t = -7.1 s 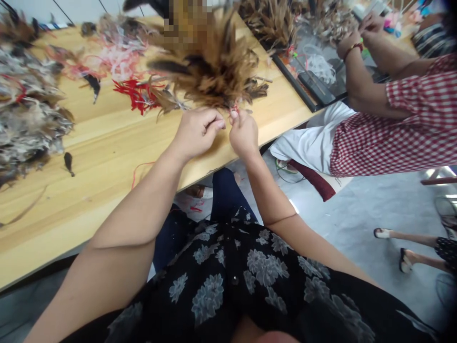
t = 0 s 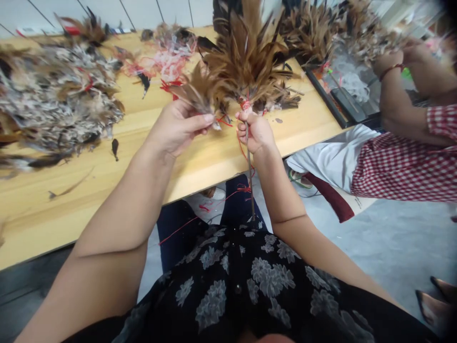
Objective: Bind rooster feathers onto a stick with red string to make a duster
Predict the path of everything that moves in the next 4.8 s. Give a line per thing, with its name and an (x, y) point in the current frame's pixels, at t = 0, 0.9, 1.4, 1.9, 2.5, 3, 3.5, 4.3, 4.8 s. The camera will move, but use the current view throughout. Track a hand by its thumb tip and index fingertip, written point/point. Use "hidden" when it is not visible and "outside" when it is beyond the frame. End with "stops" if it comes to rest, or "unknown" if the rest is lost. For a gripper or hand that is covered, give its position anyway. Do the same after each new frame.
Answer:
brown and black feather duster on a stick: (246, 62) (194, 63) (198, 59) (198, 57) (226, 42) (233, 32) (229, 42) (210, 152) (159, 135)
long red string: (244, 189) (229, 188) (230, 188) (229, 188) (226, 190) (232, 186) (211, 188) (171, 178) (183, 175)
small tuft of brown feathers: (201, 93) (185, 93) (183, 88) (180, 86) hidden hidden hidden hidden hidden
left hand: (222, 117)/(208, 115) (214, 118)/(208, 116) (214, 117)/(206, 119) (212, 116)/(204, 120) (231, 131)/(224, 115) (236, 135)/(232, 128) (214, 119)/(212, 121) (202, 108)/(198, 107) unknown
right hand: (233, 110)/(238, 115) (207, 121)/(211, 124) (208, 127)/(211, 127) (207, 124)/(211, 123) (223, 110)/(228, 114) (230, 108)/(236, 105) (244, 100)/(242, 109) (240, 129)/(247, 141) (232, 115)/(227, 130)

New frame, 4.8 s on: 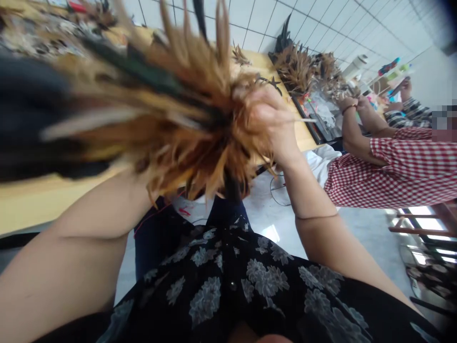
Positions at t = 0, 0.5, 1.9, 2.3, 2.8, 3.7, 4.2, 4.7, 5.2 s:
brown and black feather duster on a stick: (179, 119) (233, 84) (267, 39) (246, 62) (241, 83) (258, 81) (253, 85) (241, 82) (238, 82)
long red string: (187, 163) (196, 163) (203, 168) (207, 169) (205, 171) (206, 169) (203, 168) (197, 175) (198, 178)
right hand: (244, 115)/(238, 125) (270, 108)/(262, 110) (269, 99)/(269, 105) (251, 105)/(251, 109) (239, 123)/(243, 120) (240, 115)/(252, 122) (239, 117)/(248, 122) (233, 123)/(239, 123) (231, 125)/(235, 122)

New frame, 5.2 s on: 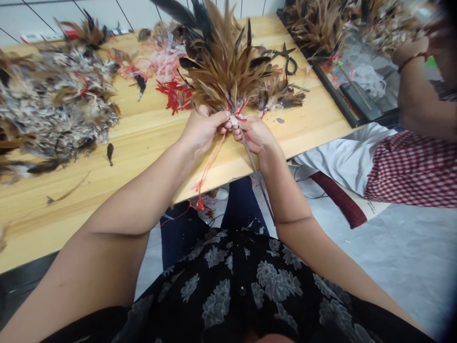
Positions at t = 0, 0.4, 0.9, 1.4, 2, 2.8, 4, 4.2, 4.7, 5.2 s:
brown and black feather duster on a stick: (227, 69) (228, 71) (229, 71) (227, 67) (225, 64) (224, 66) (268, 40) (263, 43) (266, 44) (261, 40)
long red string: (199, 189) (200, 190) (209, 191) (213, 192) (212, 192) (213, 193) (215, 164) (210, 165) (206, 157) (203, 152)
small tuft of brown feathers: (214, 93) (215, 95) (215, 95) (213, 92) (209, 91) (204, 88) hidden hidden hidden hidden
left hand: (233, 112)/(227, 120) (235, 111)/(227, 120) (234, 109)/(228, 124) (236, 99)/(230, 120) (234, 97)/(227, 116) (232, 99)/(226, 114) (237, 121)/(235, 126) (227, 119)/(231, 125) (219, 114)/(222, 121) (216, 104)/(218, 113)
right hand: (229, 124)/(232, 120) (225, 125)/(232, 123) (228, 127)/(232, 122) (225, 120)/(231, 122) (222, 112)/(231, 121) (217, 109)/(227, 124) (260, 100)/(256, 110) (269, 103)/(261, 108) (268, 92)/(271, 106) (265, 93)/(268, 112)

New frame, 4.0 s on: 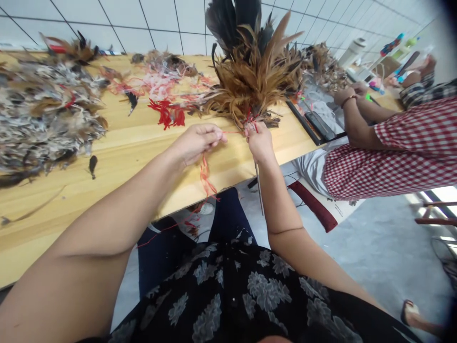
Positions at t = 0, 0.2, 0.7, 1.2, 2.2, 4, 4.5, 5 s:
brown and black feather duster on a stick: (250, 78) (246, 80) (249, 82) (246, 79) (181, 189) (252, 36) hidden outside
long red string: (206, 175) (200, 177) (196, 169) (194, 165) (231, 145) (168, 207) (91, 208) (111, 195)
left hand: (226, 138)/(225, 142) (218, 136)/(221, 140) (210, 131)/(212, 137) (207, 122)/(209, 130) (222, 124)/(221, 126) (127, 203)/(126, 136) (81, 155)/(114, 156) (79, 111)/(92, 124)
right hand: (244, 121)/(242, 129) (253, 124)/(245, 127) (251, 116)/(254, 126) (249, 117)/(252, 131) (252, 168)/(247, 178) (242, 113)/(262, 148) (79, 93)/(128, 127) (102, 97)/(113, 115)

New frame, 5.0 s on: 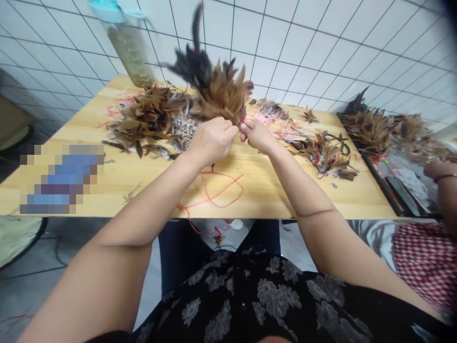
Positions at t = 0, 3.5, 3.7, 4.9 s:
brown and black feather duster on a stick: (221, 93) (294, 133) (295, 132) (310, 134)
long red string: (218, 189) (244, 188) (245, 190) (257, 185)
left hand: (233, 135)/(231, 143) (211, 163)/(214, 157) (275, 160)/(271, 165) (284, 164)/(278, 167)
right hand: (240, 128)/(242, 140) (289, 160)/(294, 164) (288, 158)/(294, 164) (301, 156)/(306, 162)

